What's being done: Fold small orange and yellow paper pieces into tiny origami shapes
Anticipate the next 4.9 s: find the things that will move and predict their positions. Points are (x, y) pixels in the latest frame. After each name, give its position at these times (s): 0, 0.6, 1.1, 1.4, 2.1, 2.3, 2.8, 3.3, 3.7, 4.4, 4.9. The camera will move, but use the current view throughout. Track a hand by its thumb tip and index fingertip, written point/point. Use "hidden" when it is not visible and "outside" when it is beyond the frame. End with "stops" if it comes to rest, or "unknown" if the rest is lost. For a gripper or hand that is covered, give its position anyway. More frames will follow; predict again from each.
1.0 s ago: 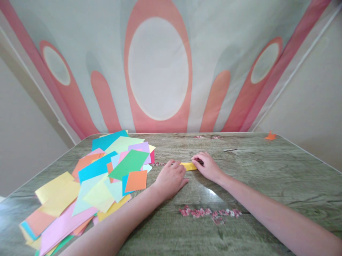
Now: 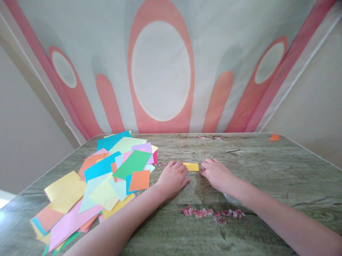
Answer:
small folded yellow paper: (191, 167) (189, 167) (189, 167) (189, 167) (190, 167) (190, 167) (191, 169) (191, 173) (191, 175) (189, 175) (192, 171)
left hand: (191, 181)/(189, 172) (192, 180)/(189, 173) (188, 178)/(184, 174) (187, 176)/(184, 172) (184, 174)/(184, 173) (183, 173)/(184, 173) (183, 173)/(185, 162) (188, 177)/(193, 168) (187, 176)/(190, 175) stops
right hand: (201, 173)/(203, 177) (196, 174)/(192, 173) (195, 173)/(193, 174) (198, 171)/(198, 175) (195, 171)/(194, 162) (196, 171)/(194, 163) (196, 171)/(192, 165) (192, 173)/(191, 172) (193, 174)/(194, 178) (200, 172)/(188, 167) (201, 172)/(196, 173)

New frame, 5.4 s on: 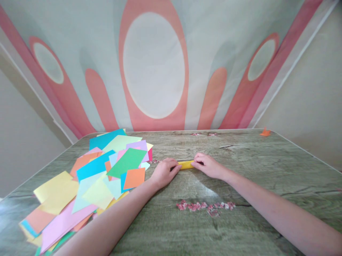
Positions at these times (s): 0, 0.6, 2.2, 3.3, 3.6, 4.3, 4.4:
left hand: (181, 167)/(181, 171) (190, 178)/(190, 168) (191, 182)/(191, 171) (182, 173)/(183, 167) (183, 173)/(184, 166) (188, 167)/(188, 164) (188, 167)/(187, 164)
right hand: (192, 164)/(196, 169) (191, 163)/(195, 167) (202, 202)/(193, 203) (186, 174)/(190, 170) (189, 174)/(190, 167) (194, 165)/(194, 169) (195, 165)/(193, 169)

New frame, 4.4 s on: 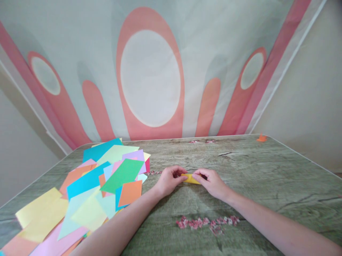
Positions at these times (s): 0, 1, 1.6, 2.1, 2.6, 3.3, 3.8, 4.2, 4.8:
small folded yellow paper: (190, 178) (191, 179) (190, 179) (191, 179) (190, 177) (191, 170) stops
right hand: (194, 176)/(193, 180) (194, 177)/(192, 181) (194, 177)/(192, 181) (194, 176)/(193, 179) (195, 173)/(193, 175) (193, 166)/(193, 168) stops

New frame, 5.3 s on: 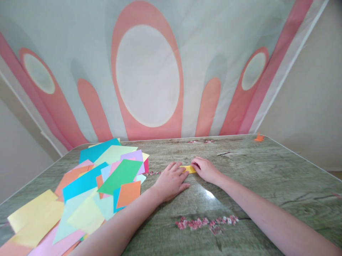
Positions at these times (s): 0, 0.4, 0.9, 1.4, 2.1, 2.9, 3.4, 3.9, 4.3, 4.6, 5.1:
left hand: (191, 186)/(189, 174) (191, 185)/(189, 175) (188, 181)/(189, 170) (188, 183)/(188, 171) (189, 182)/(188, 172) (189, 182)/(188, 173) (185, 178)/(181, 175) (181, 176)/(181, 175) (183, 176)/(181, 171) (183, 175)/(182, 173) (186, 174)/(184, 179)
right hand: (194, 165)/(192, 167) (194, 164)/(192, 166) (195, 172)/(189, 172) (197, 174)/(188, 172) (199, 174)/(195, 175) (195, 175)/(190, 174) (197, 173)/(192, 175) (190, 171)/(188, 164) (191, 180)/(193, 175) (191, 176)/(193, 176) (189, 173)/(190, 176)

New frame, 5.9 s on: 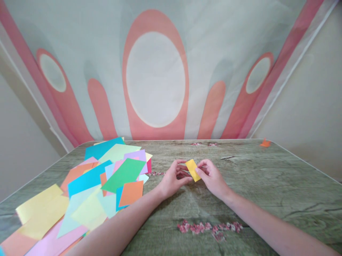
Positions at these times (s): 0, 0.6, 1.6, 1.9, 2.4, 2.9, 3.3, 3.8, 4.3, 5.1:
small folded yellow paper: (193, 171) (190, 174) (190, 176) (190, 176) (191, 176) (191, 176) (191, 176) (191, 177) (190, 176) (187, 177)
left hand: (192, 180)/(187, 163) (190, 174)/(189, 168) (191, 178)/(192, 170) (190, 178)/(192, 170) (191, 179)/(191, 172) (191, 178)/(190, 174) (191, 178)/(190, 172) (190, 178)/(190, 177) (188, 173)/(188, 175) (188, 173)/(187, 172)
right hand: (197, 169)/(200, 168) (197, 171)/(196, 168) (197, 176)/(194, 173) (195, 176)/(193, 172) (197, 174)/(195, 172) (197, 175)/(193, 172) (197, 175)/(195, 172) (195, 177)/(193, 177) (195, 177)/(193, 174) (193, 177)/(194, 174)

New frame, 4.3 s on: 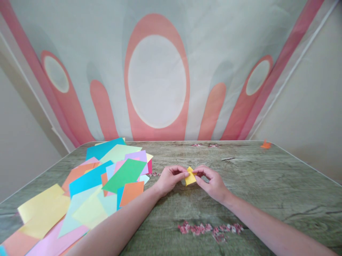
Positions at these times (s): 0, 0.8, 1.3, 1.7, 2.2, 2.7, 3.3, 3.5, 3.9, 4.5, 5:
small folded yellow paper: (190, 176) (188, 178) (188, 180) (194, 170) (193, 172) (193, 173) (191, 176) stops
left hand: (189, 174)/(189, 176) (189, 173)/(188, 173) (190, 175)/(189, 173) (187, 171)/(186, 169) (187, 172)/(187, 172) (188, 172)/(188, 172) (190, 174)/(189, 175) (189, 175)/(190, 177) (191, 175)/(191, 175) (190, 175)/(190, 177) (190, 176)/(190, 178)
right hand: (196, 178)/(194, 175) (194, 177)/(194, 175) (194, 176)/(193, 178) (200, 169)/(199, 171) (199, 171)/(198, 172) (200, 173)/(197, 173) (196, 177)/(193, 176) stops

